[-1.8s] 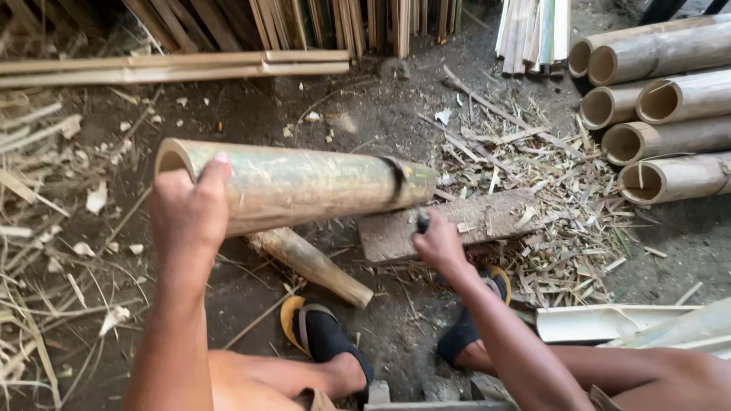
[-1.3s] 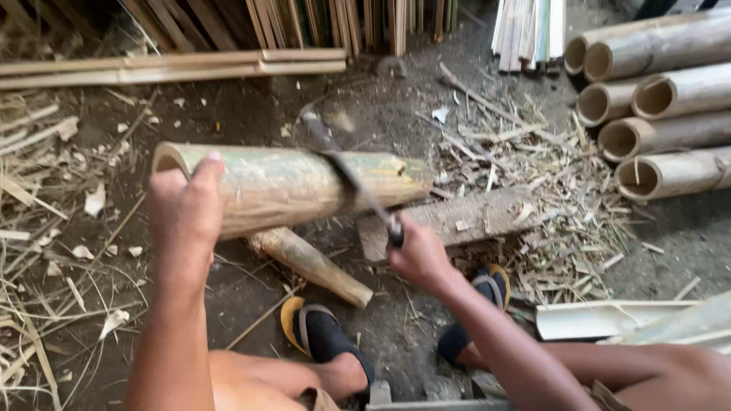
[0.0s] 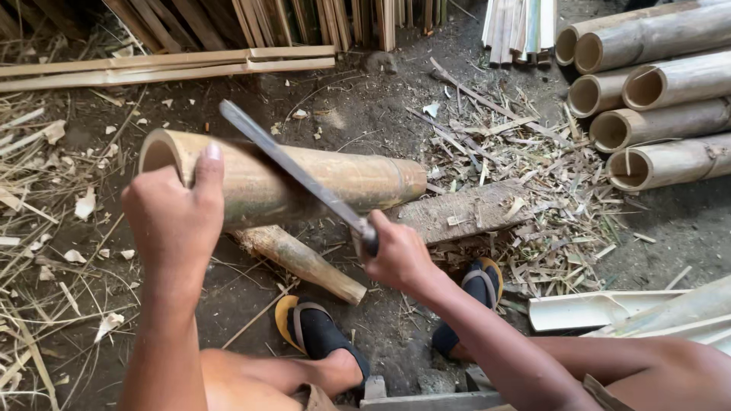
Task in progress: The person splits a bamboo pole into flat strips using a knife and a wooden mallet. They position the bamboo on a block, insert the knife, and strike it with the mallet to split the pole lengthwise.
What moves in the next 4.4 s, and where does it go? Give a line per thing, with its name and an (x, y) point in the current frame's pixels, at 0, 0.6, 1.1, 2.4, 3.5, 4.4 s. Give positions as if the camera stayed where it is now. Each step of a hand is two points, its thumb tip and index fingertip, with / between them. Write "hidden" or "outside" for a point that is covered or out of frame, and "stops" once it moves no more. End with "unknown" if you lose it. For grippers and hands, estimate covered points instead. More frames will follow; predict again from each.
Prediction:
thick hollow bamboo tube: (286, 183) (278, 189) (279, 198) (288, 191) (285, 204) (280, 177)
long knife with dark and blue handle: (314, 188) (411, 190) (393, 186) (427, 180) (342, 202) (395, 188)
left hand: (206, 156)/(210, 183) (193, 165)/(197, 190) (178, 163)/(187, 194) (171, 166)/(180, 196) (166, 179)/(176, 194) (180, 156)/(185, 169)
right hand: (375, 242)/(377, 228) (414, 220)/(415, 219) (399, 214)/(405, 204) (432, 209)/(437, 207) (395, 242)/(397, 232) (408, 234)/(413, 226)

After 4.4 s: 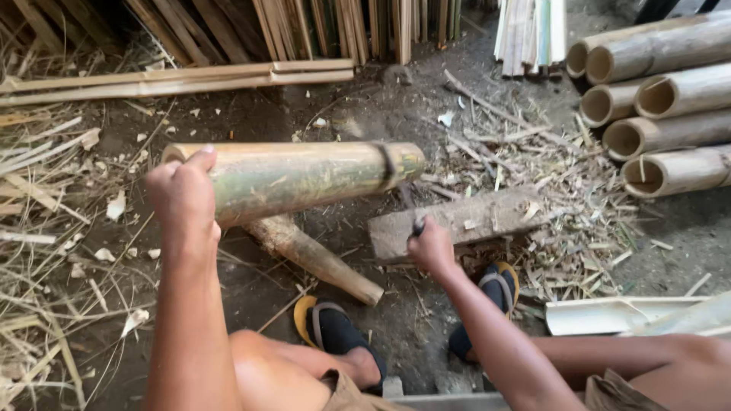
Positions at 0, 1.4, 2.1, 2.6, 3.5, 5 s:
thick hollow bamboo tube: (297, 177) (296, 192) (291, 188) (298, 197) (289, 174) (280, 191)
long knife with dark and blue handle: (404, 194) (337, 190) (416, 184) (395, 188) (416, 182) (394, 204)
left hand: (207, 154)/(211, 166) (200, 149)/(194, 178) (182, 158)/(190, 189) (181, 160)/(184, 190) (202, 140)/(211, 164) (204, 154)/(208, 179)
right hand: (416, 239)/(421, 231) (388, 234)/(389, 220) (420, 219)/(420, 214) (412, 227)/(414, 218) (429, 225)/(436, 216) (403, 232)/(407, 220)

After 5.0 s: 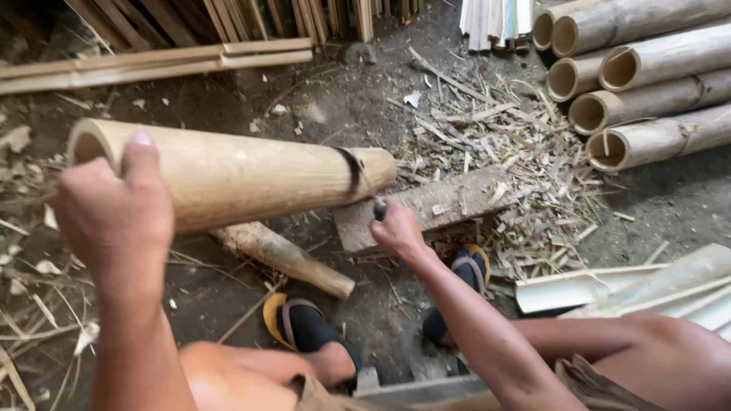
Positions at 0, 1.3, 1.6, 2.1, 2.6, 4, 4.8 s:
thick hollow bamboo tube: (238, 178) (239, 194) (256, 175) (264, 172) (261, 179) (416, 35) (435, 37)
long knife with dark and blue handle: (370, 186) (409, 180) (319, 185) (348, 185) (409, 187) (420, 182) (511, 109)
left hand: (139, 137)/(150, 166) (112, 163)/(116, 186) (159, 146)/(154, 178) (161, 140)/(158, 163) (155, 138)/(153, 164) outside outside
right hand: (380, 215)/(384, 203) (418, 223)/(432, 216) (375, 235)/(376, 223) (390, 238)/(394, 232) (412, 221)/(420, 218) (413, 213)/(416, 220) (502, 191)/(489, 199)

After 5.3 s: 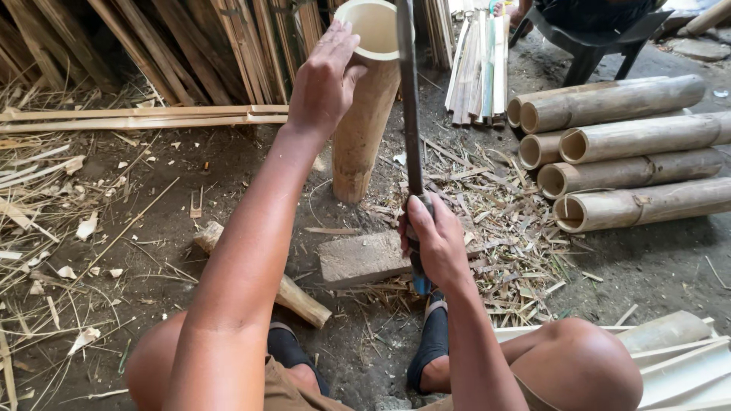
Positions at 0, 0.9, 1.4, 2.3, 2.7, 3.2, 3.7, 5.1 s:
long knife with dark and blue handle: (412, 143) (386, 152) (398, 154) (385, 160) (396, 158) (372, 141) (368, 140) (324, 131)
wooden club mallet: (272, 281) (272, 281) (272, 281) (256, 250) (253, 252) (396, 239) (470, 148) outside
left hand: (360, 68)/(357, 38) (354, 53)/(340, 23) (427, 265)/(391, 203) (398, 226)/(375, 208) (402, 230)/(379, 211) (389, 222)/(364, 206) (388, 231)/(364, 213) (309, 199)/(297, 207)
right hand: (415, 202)/(407, 216) (379, 202)/(380, 222) (389, 205)/(393, 223) (306, 295)/(310, 284) (285, 294)/(280, 284) (440, 284)/(433, 277) (454, 246)/(471, 211) (412, 95)/(462, 19)

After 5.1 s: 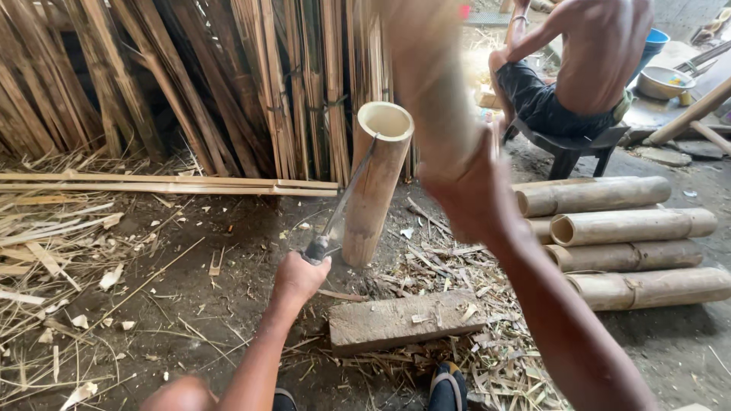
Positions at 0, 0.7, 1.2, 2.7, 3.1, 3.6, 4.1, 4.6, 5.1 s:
long knife with dark and blue handle: (343, 203) (356, 235) (353, 253) (337, 261) (338, 265) (342, 268) (342, 270) (337, 274) (335, 274)
wooden club mallet: (440, 97) (383, 186) (456, 130) (364, 199) (373, 233) (449, 155) (386, 195) (361, 241) (358, 241)
left hand: (325, 262)/(313, 269) (343, 280)/(334, 289) (344, 288)/(333, 299) (321, 291)/(311, 295) (324, 297)/(315, 301) (328, 295)/(317, 305) (328, 298)/(318, 308) (327, 303)/(317, 310) (322, 302)/(315, 314)
right hand: (425, 181)/(462, 132) (413, 235)/(430, 203) (412, 219)/(447, 167) (385, 267)/(406, 224) (397, 284)/(413, 248) (402, 239)/(429, 199) (396, 262)/(422, 230) (391, 288)/(404, 264) (379, 281)/(396, 254)

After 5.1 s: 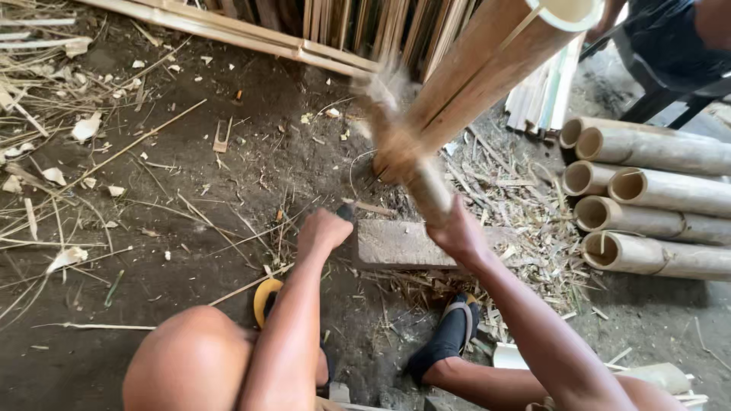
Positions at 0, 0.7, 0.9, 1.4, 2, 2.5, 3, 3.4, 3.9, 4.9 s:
thick hollow bamboo tube: (474, 74) (474, 74) (474, 74) (474, 74) (474, 74) (474, 74) (474, 74) (474, 74) (474, 74) (514, 90)
long knife with dark and blue handle: (365, 192) (367, 193) (375, 189) (371, 189) (364, 193) (356, 204) (354, 202) (310, 195) (358, 224) (378, 157)
wooden club mallet: (413, 166) (401, 167) (454, 122) (437, 144) (414, 157) (400, 207) (407, 207) (511, 250) (456, 219) (476, 230)
left hand: (345, 222)/(333, 230) (354, 221)/(331, 222) (352, 217)/(333, 224) (342, 231)/(332, 230) (340, 233)/(330, 236) (337, 233)/(323, 233) (334, 236)/(324, 238) (293, 228)/(277, 223) (357, 265)/(352, 271) (383, 219)/(378, 239)
right hand: (423, 218)/(450, 191) (410, 231)/(436, 200) (433, 211)/(472, 178) (432, 233)/(463, 215) (416, 237)/(444, 214) (406, 255)/(429, 224) (410, 250)/(425, 231) (524, 298)/(540, 264) (434, 254)/(461, 241) (507, 60)/(521, 30)

